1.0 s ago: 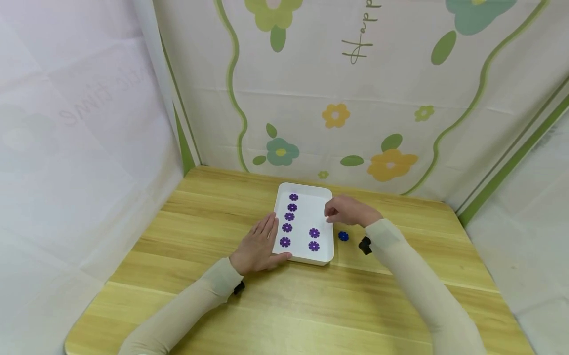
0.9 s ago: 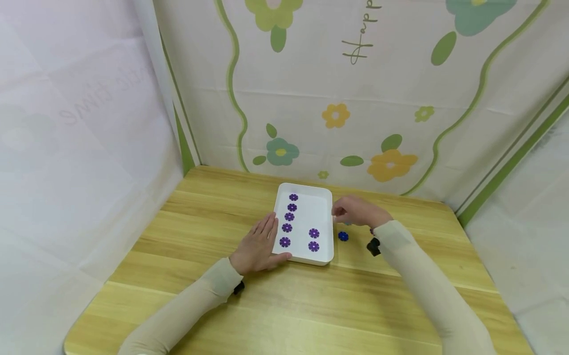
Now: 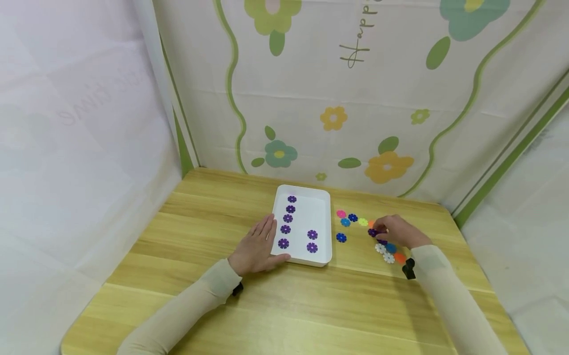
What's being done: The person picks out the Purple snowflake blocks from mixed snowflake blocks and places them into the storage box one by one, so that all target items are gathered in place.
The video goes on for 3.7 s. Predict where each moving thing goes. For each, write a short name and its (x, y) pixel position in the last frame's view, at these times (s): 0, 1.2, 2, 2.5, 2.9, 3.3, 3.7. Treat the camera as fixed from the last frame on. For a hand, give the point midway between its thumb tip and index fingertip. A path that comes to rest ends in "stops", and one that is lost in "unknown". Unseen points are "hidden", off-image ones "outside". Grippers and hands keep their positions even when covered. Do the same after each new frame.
purple snowflake block: (373, 233) (367, 232) (334, 214) (315, 218) (312, 222) stops
right hand: (376, 237) (369, 231) (336, 212) (316, 217) (312, 220) (312, 220) (332, 215)

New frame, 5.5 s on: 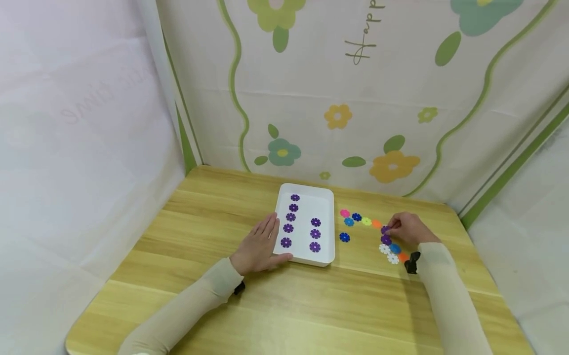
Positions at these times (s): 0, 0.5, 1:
purple snowflake block: (386, 230) (383, 226) (355, 211)
right hand: (389, 234) (389, 227) (359, 210)

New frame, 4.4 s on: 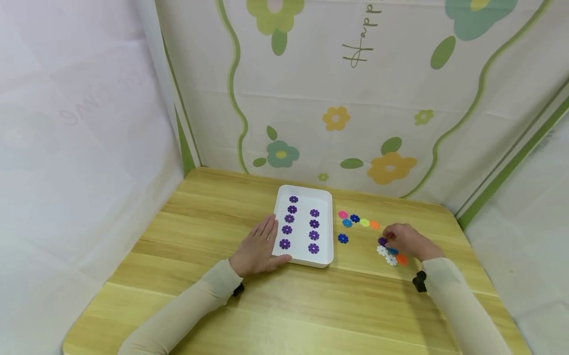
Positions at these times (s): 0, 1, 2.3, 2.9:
purple snowflake block: (382, 241) (381, 239) (323, 200) (316, 200)
right hand: (387, 245) (386, 240) (326, 200) (318, 199)

